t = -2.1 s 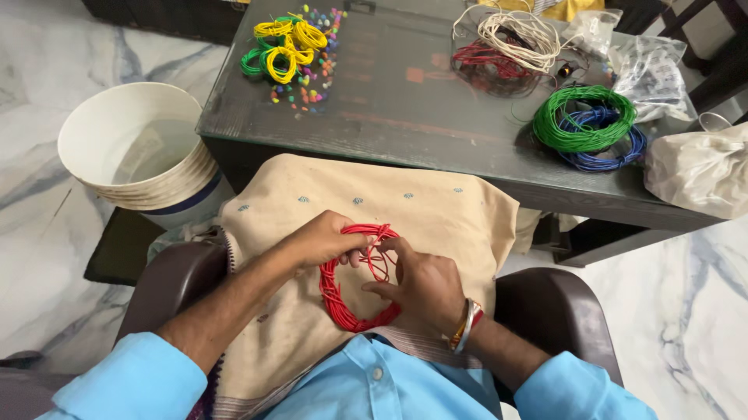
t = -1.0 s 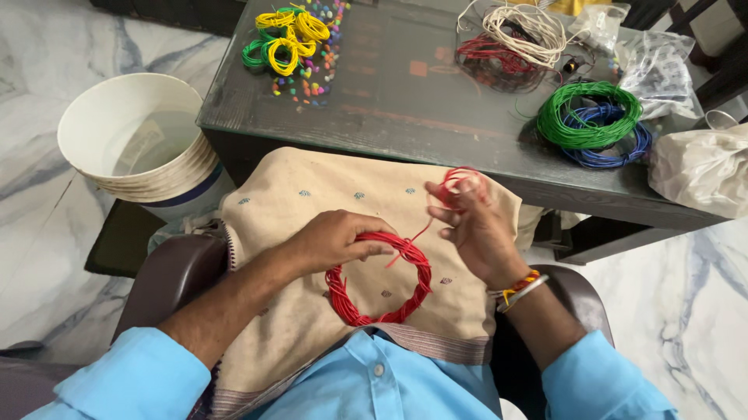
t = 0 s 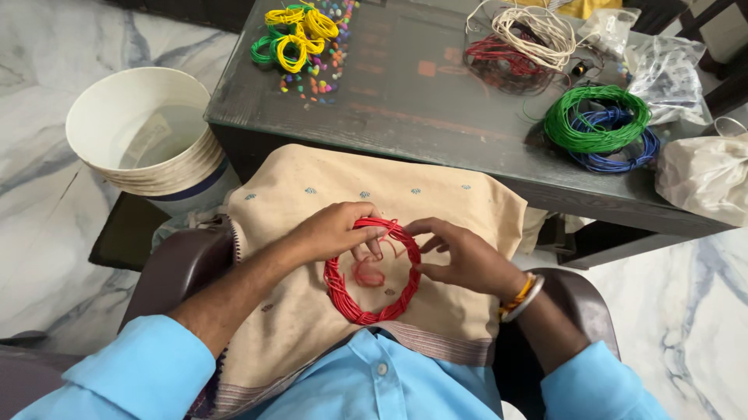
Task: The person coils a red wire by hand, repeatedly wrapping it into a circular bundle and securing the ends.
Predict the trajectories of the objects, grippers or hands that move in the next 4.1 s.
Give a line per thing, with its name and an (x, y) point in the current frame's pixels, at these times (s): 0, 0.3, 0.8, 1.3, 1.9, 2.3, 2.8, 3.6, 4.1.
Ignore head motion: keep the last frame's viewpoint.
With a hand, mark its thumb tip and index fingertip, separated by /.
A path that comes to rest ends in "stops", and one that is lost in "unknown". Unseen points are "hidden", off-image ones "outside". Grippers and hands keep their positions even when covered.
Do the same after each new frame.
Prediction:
red wire coil: (372, 271) (371, 272) (375, 273) (370, 268) (399, 252) (384, 237) (396, 255) (398, 266) (413, 274)
left hand: (381, 231)/(380, 235) (380, 232)/(372, 238) (383, 230)/(374, 237) (377, 222)/(366, 219) (394, 218)/(395, 223) (369, 188)/(371, 201) (393, 219)/(392, 230) (395, 221)/(385, 228) (419, 276)/(424, 244)
right hand: (418, 271)/(408, 230) (400, 246)/(409, 234) (409, 250)/(413, 249) (423, 253)/(423, 225) (464, 198)/(452, 192) (432, 215)/(414, 213) (418, 236)/(424, 220) (556, 183)/(525, 180) (502, 184)/(493, 174)

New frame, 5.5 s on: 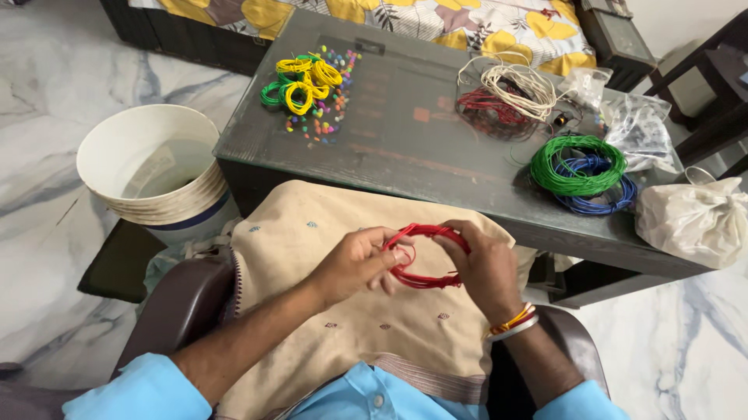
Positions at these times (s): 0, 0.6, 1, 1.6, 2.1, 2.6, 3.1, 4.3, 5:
red wire coil: (428, 255) (445, 260) (427, 263) (402, 274) (396, 284) (395, 288) (402, 292) (430, 251) (464, 238)
left hand: (400, 257)/(408, 252) (348, 225)/(356, 219) (385, 306)/(386, 311) (404, 270)/(419, 262) (407, 273)/(410, 248) (390, 257)/(395, 254) (403, 269)/(394, 246) (402, 263)/(409, 255) (397, 292)/(406, 301)
right hand: (438, 239)/(449, 227) (450, 241)/(456, 232) (482, 221)/(473, 242) (440, 236)/(427, 247) (447, 239)/(414, 231) (428, 245)/(405, 248) (425, 249)/(414, 255) (436, 236)/(437, 231) (466, 219)/(477, 213)

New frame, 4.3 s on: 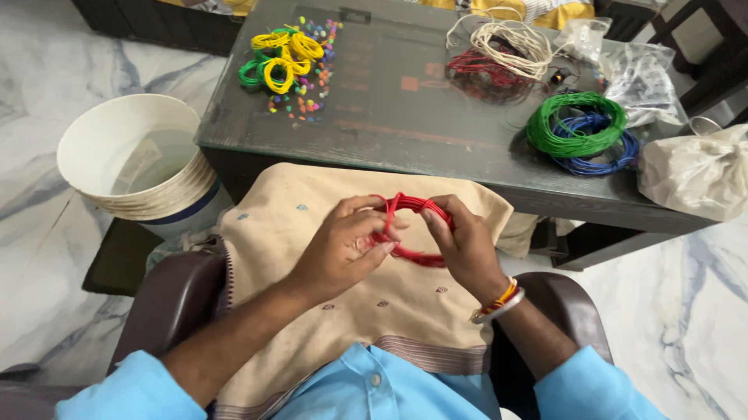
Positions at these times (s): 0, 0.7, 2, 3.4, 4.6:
red wire coil: (420, 230) (454, 214) (456, 272) (447, 276) (452, 231)
left hand: (389, 246)/(396, 237) (384, 277)/(395, 286) (364, 215)/(371, 195) (429, 240)/(410, 225) (349, 205)/(371, 181)
right hand: (425, 214)/(427, 208) (456, 193)/(468, 185) (442, 223)/(441, 236) (458, 205)/(428, 208) (459, 210)/(465, 200)

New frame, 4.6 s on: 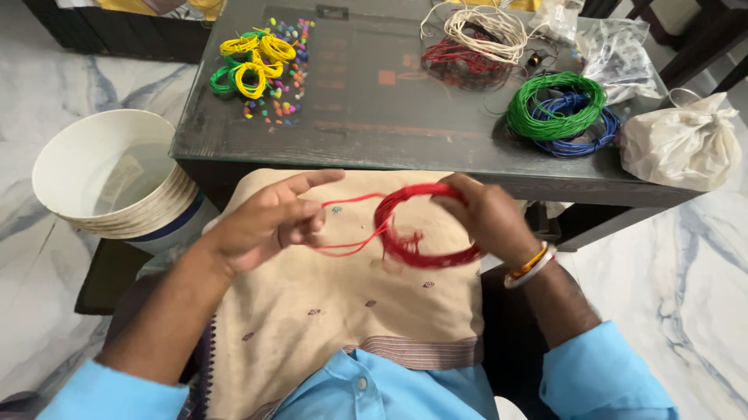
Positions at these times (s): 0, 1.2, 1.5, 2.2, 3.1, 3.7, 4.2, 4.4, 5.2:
red wire coil: (430, 225) (423, 247) (422, 249) (424, 259) (391, 266) (377, 268) (352, 264) stops
left hand: (321, 206)/(344, 180) (366, 268)/(368, 274) (378, 237)/(373, 225) (347, 227)/(358, 213) (342, 208)/(363, 243) (340, 205)/(361, 239) (330, 197)/(353, 229) (321, 192)/(348, 222) (327, 225)/(325, 211)
right hand: (436, 203)/(443, 192) (431, 202)/(424, 221) (426, 205)/(420, 223) (422, 212)/(418, 225) (421, 199)/(396, 223) (388, 256)/(397, 245) (409, 261)/(403, 222) (397, 263)/(402, 226) (383, 256)/(386, 258)

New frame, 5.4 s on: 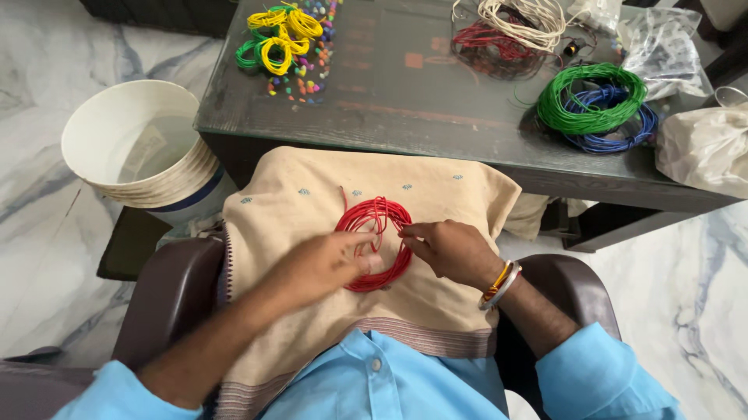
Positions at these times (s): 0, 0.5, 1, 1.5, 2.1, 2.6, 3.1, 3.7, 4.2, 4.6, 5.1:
red wire coil: (374, 244) (373, 241) (410, 238) (403, 228) (385, 220) (390, 220) (419, 227) (393, 238) (368, 228) (366, 228) (361, 254)
left hand: (376, 258)/(369, 242) (389, 257)/(383, 247) (237, 225)/(380, 238) (239, 227)/(250, 216) (314, 233)/(336, 190) (356, 277)/(351, 257) outside/(225, 396) (336, 217)/(326, 169) (365, 203)/(358, 200) (340, 198)/(344, 208) (349, 215)/(350, 226)
right hand: (407, 242)/(404, 240) (407, 244)/(401, 241) (424, 232)/(431, 233) (426, 220)/(420, 237) (412, 214)/(392, 223) (415, 209)/(396, 221) (428, 208)/(418, 213) (414, 231)/(401, 243) (421, 233)/(413, 251) (544, 146)/(530, 148) (442, 195)/(443, 204)

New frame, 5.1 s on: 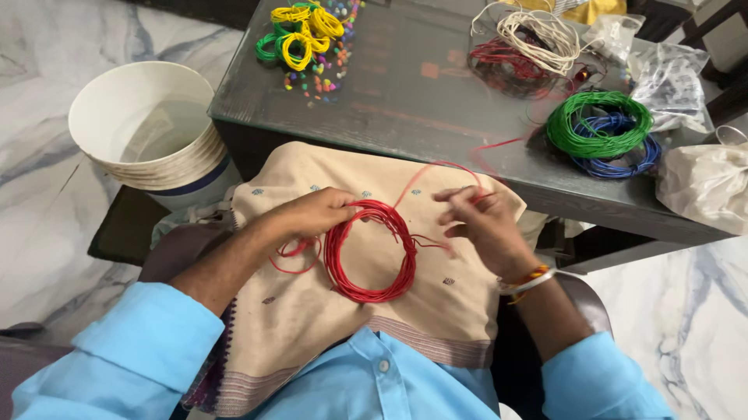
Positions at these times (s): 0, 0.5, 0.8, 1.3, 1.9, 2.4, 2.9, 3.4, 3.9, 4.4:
red wire coil: (369, 251) (371, 253) (367, 249) (380, 245) (375, 247) (383, 234) (393, 233) (406, 264) (383, 240) (375, 241)
left hand: (360, 212)/(359, 223) (370, 218)/(371, 226) (357, 217)/(355, 221) (364, 225)/(362, 232) (372, 224)/(375, 231) (350, 221)/(349, 218) (383, 237)/(388, 181) (405, 247)/(406, 235) (386, 202)/(382, 204) (377, 207)/(377, 215)
right hand: (456, 200)/(455, 208) (381, 234)/(382, 223) (463, 184)/(450, 186) (411, 226)/(413, 221) (382, 249)/(386, 238) (603, 156)/(568, 164) (537, 149)/(520, 172) (525, 163)/(510, 173) (399, 284)/(387, 262) (400, 242)/(393, 225)

